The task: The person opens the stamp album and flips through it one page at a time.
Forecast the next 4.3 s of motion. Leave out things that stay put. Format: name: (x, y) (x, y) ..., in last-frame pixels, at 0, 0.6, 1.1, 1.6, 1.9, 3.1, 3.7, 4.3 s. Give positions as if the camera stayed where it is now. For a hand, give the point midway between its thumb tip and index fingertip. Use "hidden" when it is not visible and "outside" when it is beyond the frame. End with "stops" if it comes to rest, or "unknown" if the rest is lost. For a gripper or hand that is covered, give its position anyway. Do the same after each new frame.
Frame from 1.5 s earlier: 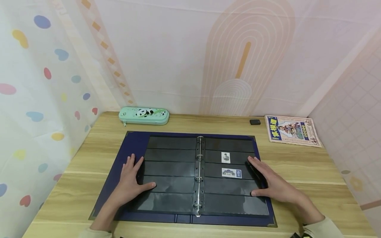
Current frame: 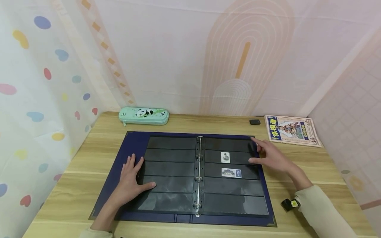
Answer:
black album page with grey and blue stamps: (232, 175) (232, 175) (232, 175) (232, 175) (232, 174) (233, 173) (229, 171) (220, 173)
left hand: (142, 170) (142, 170) (141, 170) (141, 170) (141, 170) (141, 168) (157, 163) (192, 170)
right hand: (240, 148) (238, 151) (236, 152) (240, 151) (243, 155) (250, 169) (240, 170) (228, 168)

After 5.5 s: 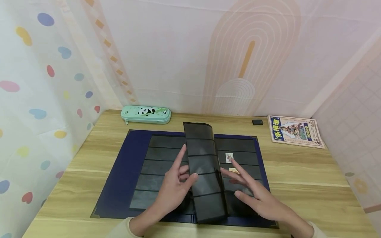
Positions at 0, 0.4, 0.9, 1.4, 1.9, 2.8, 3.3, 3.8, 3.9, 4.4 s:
black album page with grey and blue stamps: (204, 172) (194, 169) (182, 166) (181, 163) (179, 161) (168, 163) (165, 167) (167, 169) stops
left hand: (183, 158) (171, 153) (157, 149) (157, 146) (155, 141) (139, 141) (135, 148) (134, 153) (135, 154) (138, 160)
right hand: (225, 173) (233, 169) (238, 170) (236, 181) unknown

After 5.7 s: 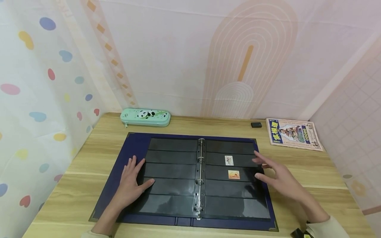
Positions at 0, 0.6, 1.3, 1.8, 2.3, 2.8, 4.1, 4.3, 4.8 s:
black album page with white and orange stamps: (234, 178) (234, 178) (234, 178) (234, 178) (234, 178) (234, 179) (225, 177) (216, 177) (205, 176)
right hand: (245, 162) (244, 150) (239, 153) (237, 155) (241, 153) (245, 165) (227, 178) (217, 181) (209, 184)

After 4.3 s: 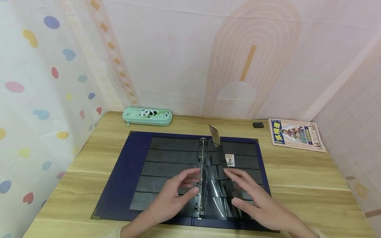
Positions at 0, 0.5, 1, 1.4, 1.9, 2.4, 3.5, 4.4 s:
black album page with white and orange stamps: (218, 177) (207, 176) (199, 175) (188, 172) (179, 169) (179, 166) (167, 167) (169, 172)
left hand: (192, 177) (190, 166) (174, 160) (161, 156) (151, 153) (154, 149) (135, 148) (137, 159)
right hand: (219, 181) (211, 184) (219, 179) (235, 169) (240, 170) (238, 180) (239, 180) unknown

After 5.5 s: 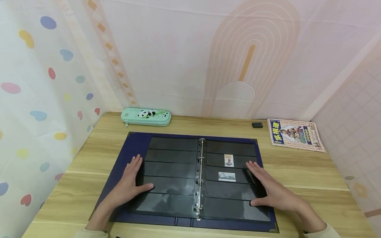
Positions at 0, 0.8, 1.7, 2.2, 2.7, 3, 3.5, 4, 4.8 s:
black album page with cartoon and landscape stamps: (234, 179) (234, 179) (234, 179) (234, 179) (234, 179) (234, 179) (235, 178) (231, 175) (205, 177)
left hand: (141, 169) (141, 170) (141, 171) (142, 171) (142, 171) (142, 171) (142, 166) (170, 175) (188, 173)

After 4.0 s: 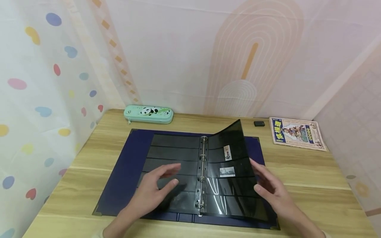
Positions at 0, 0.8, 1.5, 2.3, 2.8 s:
black album page with cartoon and landscape stamps: (232, 173) (206, 174) (181, 163) (177, 161) (170, 163)
left hand: (172, 172) (189, 170) (156, 152) (149, 147) (139, 149)
right hand: (242, 169) (210, 184) (232, 174) (232, 188) (232, 188)

